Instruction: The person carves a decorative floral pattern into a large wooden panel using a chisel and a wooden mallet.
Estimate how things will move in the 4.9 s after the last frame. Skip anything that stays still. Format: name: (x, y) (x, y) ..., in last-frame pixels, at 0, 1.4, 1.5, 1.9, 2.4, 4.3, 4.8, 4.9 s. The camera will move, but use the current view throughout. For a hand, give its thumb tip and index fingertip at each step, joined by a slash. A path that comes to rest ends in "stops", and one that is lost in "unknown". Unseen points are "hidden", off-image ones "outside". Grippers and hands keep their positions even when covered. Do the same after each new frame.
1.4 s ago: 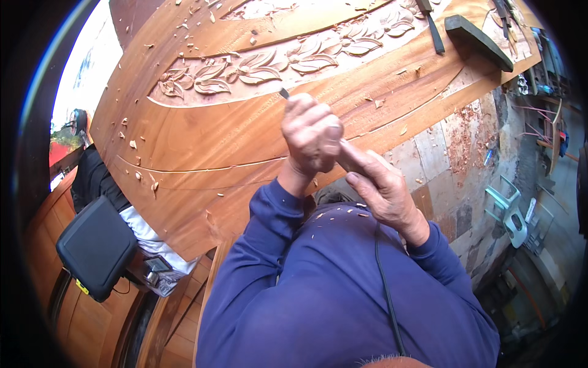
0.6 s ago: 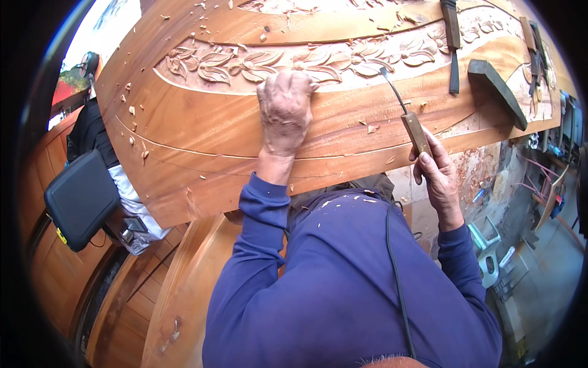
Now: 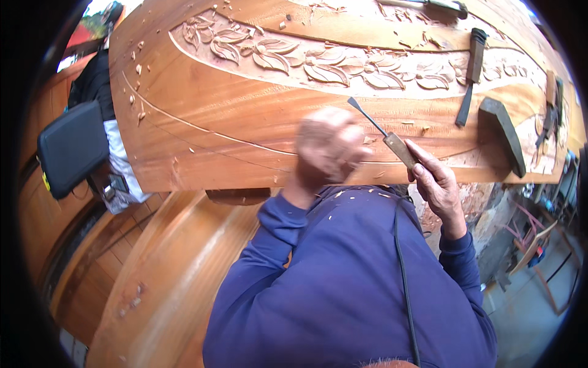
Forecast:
wooden-handled bent chisel: (393, 143) (413, 121) (412, 122) (422, 133) (412, 73) (315, 83) stops
left hand: (372, 151)/(362, 134) (414, 97)/(406, 104) (408, 91)/(402, 99) (419, 116)/(404, 111) (411, 86)/(390, 73) unknown
right hand: (416, 167)/(409, 143) (426, 134)/(411, 115) (421, 129)/(406, 111) (444, 157)/(427, 120) (458, 55)/(412, 40) (223, 59)/(201, 48) (229, 60)/(201, 46) (234, 54)/(204, 38)

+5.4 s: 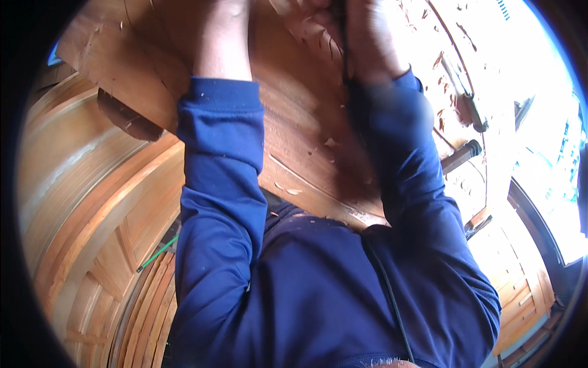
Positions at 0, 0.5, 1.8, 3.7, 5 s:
wooden-handled bent chisel: (344, 23) (303, 1) (320, 13) (293, 7) (306, 11)

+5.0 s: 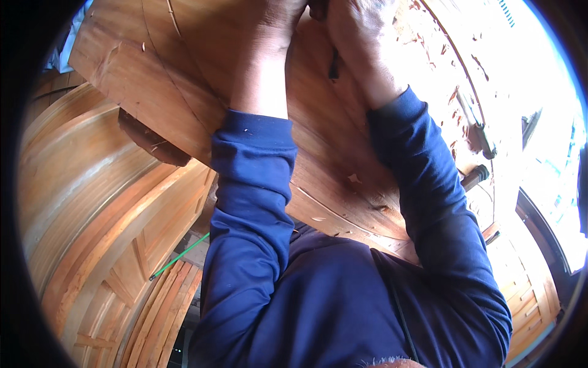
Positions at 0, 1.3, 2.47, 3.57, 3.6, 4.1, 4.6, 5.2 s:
wooden-handled bent chisel: (333, 51) (462, 154) (410, 232) (291, 197) (291, 197) (294, 194) (290, 205) (307, 206)
right hand: outside (493, 163)/(502, 150) (411, 252)/(426, 249) (279, 209)/(303, 183) (280, 210)/(304, 183) (282, 211)/(307, 186) (281, 222)/(307, 198) (299, 227)/(317, 201)

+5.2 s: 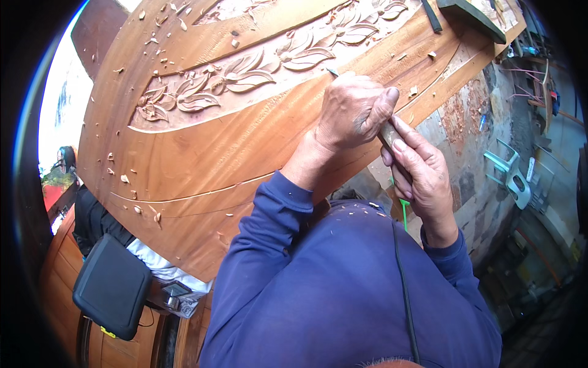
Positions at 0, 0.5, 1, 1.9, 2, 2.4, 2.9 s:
wooden-handled bent chisel: (386, 131) (383, 127) (373, 130) (393, 153) (404, 140) (385, 110) (274, 29)
left hand: (395, 95)/(382, 112) (391, 91)/(378, 108) (380, 94)/(367, 108) (385, 135)/(373, 136) (395, 132)/(382, 126) (382, 106)/(365, 98) (186, 47)/(175, 30)
right hand: (398, 144)/(387, 119) (397, 140)/(384, 116) (383, 143)/(372, 116) (403, 182)/(398, 137) (406, 156)/(397, 122) (428, 125)/(399, 83) outside

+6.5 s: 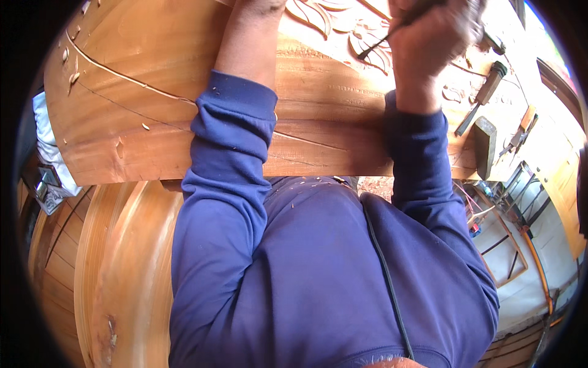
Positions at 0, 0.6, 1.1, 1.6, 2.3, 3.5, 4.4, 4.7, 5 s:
wooden-handled bent chisel: (409, 18) (383, 14) (422, 28) (404, 10) (423, 20) (387, 9) (391, 9) (394, 12) (430, 24)
right hand: outside outside (477, 1)/outside outside outside outside outside outside outside

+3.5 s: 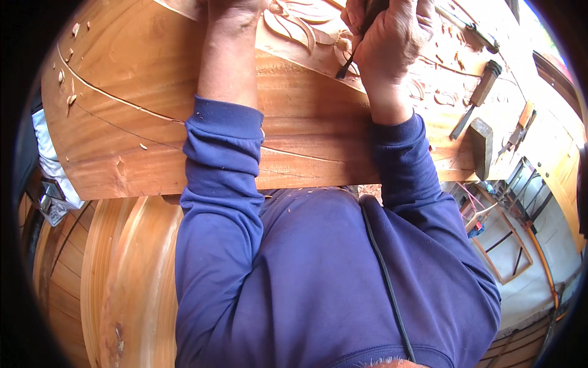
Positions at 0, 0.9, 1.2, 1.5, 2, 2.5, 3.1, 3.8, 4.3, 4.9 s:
wooden-handled bent chisel: (370, 18) (374, 18) (377, 21) (416, 31) (403, 23) (470, 133) (382, 175) (421, 175) (421, 172) (371, 173)
right hand: outside outside outside outside outside (489, 141)/(503, 132) (374, 198)/(389, 176) (405, 185)/(411, 172) (409, 189)/(416, 170) (374, 195)/(376, 163)

